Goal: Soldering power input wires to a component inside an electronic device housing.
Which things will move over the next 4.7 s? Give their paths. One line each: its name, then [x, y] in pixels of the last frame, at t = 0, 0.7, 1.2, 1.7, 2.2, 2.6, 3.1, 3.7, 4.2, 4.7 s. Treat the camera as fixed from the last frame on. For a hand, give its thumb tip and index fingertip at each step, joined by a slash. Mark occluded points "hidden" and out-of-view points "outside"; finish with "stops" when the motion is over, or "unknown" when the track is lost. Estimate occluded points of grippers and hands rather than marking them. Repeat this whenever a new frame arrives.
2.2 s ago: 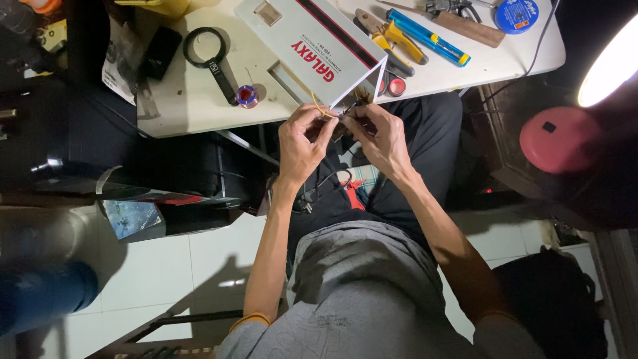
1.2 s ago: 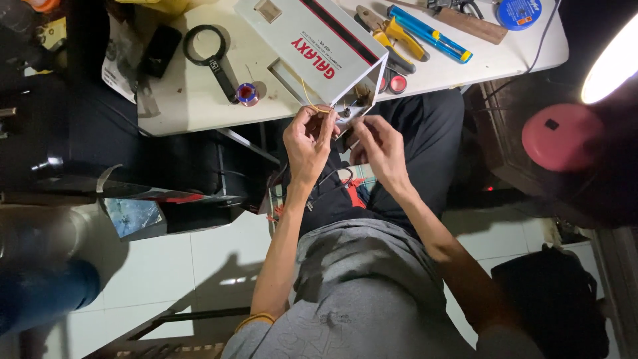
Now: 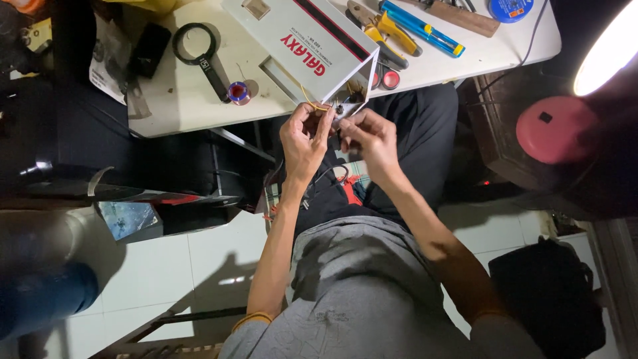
left hand: [333, 111]/[332, 111] [331, 110]/[329, 111] [336, 113]/[332, 114] [333, 115]/[332, 118] [331, 115]/[331, 117] [329, 117]/[330, 116] [318, 119]/[323, 112] [323, 119]/[313, 99] [331, 117]/[328, 107] [331, 117]/[328, 108]
right hand: [342, 122]/[343, 127] [342, 123]/[342, 128] [342, 126]/[344, 126] [339, 128]/[344, 124] [350, 118]/[354, 107] [322, 113]/[326, 109] [332, 104]/[347, 107] [338, 115]/[340, 106] [338, 118]/[344, 101] [338, 118]/[345, 101]

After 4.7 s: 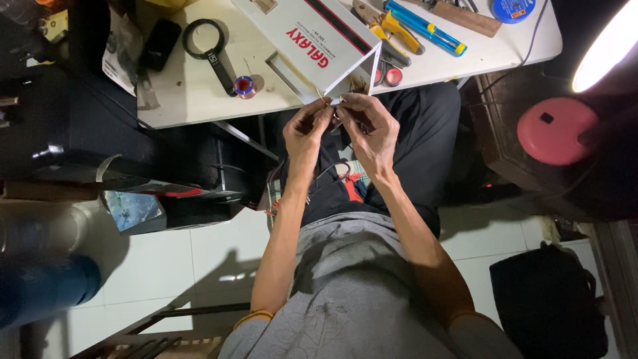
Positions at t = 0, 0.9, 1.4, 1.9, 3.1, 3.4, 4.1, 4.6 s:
right hand: [340, 109]/[346, 93] [338, 116]/[341, 108] [339, 115]/[340, 108] [340, 115]/[343, 106] [334, 115]/[334, 111] [335, 111]/[337, 107] [336, 109]/[346, 119] [340, 115]/[334, 107]

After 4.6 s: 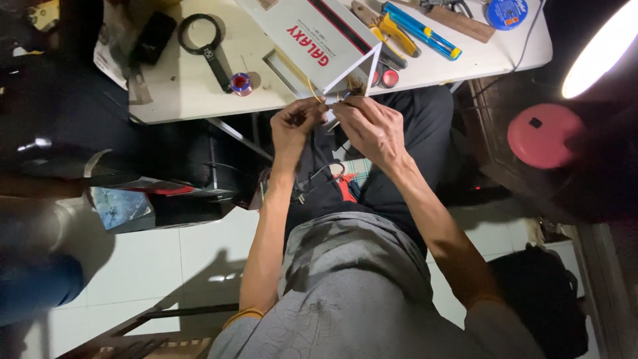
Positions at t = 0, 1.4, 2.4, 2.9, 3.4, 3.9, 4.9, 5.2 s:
right hand: [339, 114]/[333, 106] [339, 116]/[339, 111] [337, 117]/[332, 118] [333, 117]/[330, 109] [341, 113]/[347, 117] [338, 116]/[337, 112] [340, 109]/[341, 107] [343, 108]/[342, 113]

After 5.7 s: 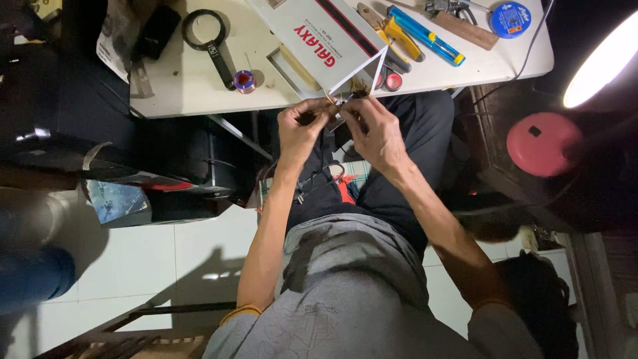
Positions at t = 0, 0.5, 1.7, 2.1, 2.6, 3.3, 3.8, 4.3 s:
right hand: [343, 112]/[345, 109] [343, 116]/[344, 108] [345, 115]/[343, 118] [342, 117]/[342, 110] [346, 117]/[355, 98] [344, 117]/[348, 109] [347, 114]/[346, 117] [342, 115]/[343, 111]

